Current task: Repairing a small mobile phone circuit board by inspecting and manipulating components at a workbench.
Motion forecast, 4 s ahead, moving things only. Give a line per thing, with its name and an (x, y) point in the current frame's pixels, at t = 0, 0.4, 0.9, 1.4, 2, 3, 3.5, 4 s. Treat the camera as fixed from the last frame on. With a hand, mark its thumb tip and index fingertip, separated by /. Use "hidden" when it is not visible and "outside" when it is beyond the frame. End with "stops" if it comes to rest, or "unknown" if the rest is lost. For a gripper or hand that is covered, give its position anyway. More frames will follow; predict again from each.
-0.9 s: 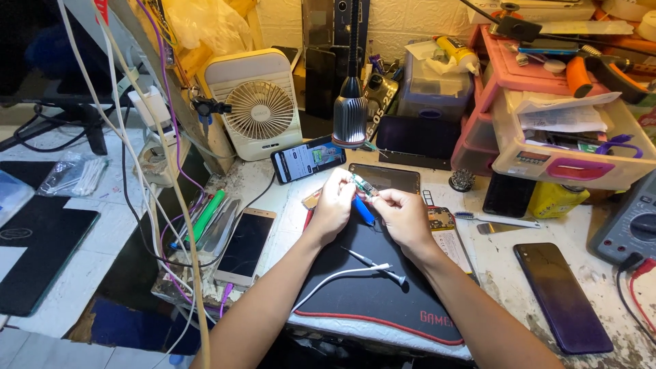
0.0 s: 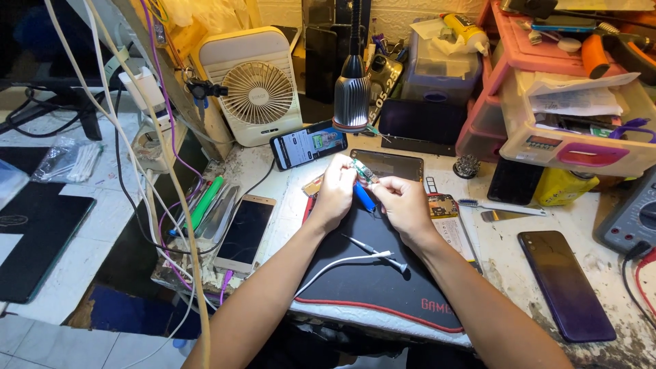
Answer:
small green circuit board: (364, 172) (362, 171) (363, 171) (363, 172) (363, 171) (363, 171) (360, 174) (339, 208)
left hand: (350, 166)/(357, 168) (349, 167)/(356, 169) (347, 167)/(355, 168) (347, 169)/(354, 169) (348, 168)/(356, 169) (350, 169)/(357, 168) (353, 174)/(362, 171) (332, 213)/(334, 211)
right hand: (373, 185)/(369, 186) (374, 185)/(369, 185) (373, 186)/(369, 186) (372, 186)/(368, 186) (376, 185)/(371, 185) (377, 185)/(372, 184) (377, 192)/(369, 189) (357, 219)/(349, 216)

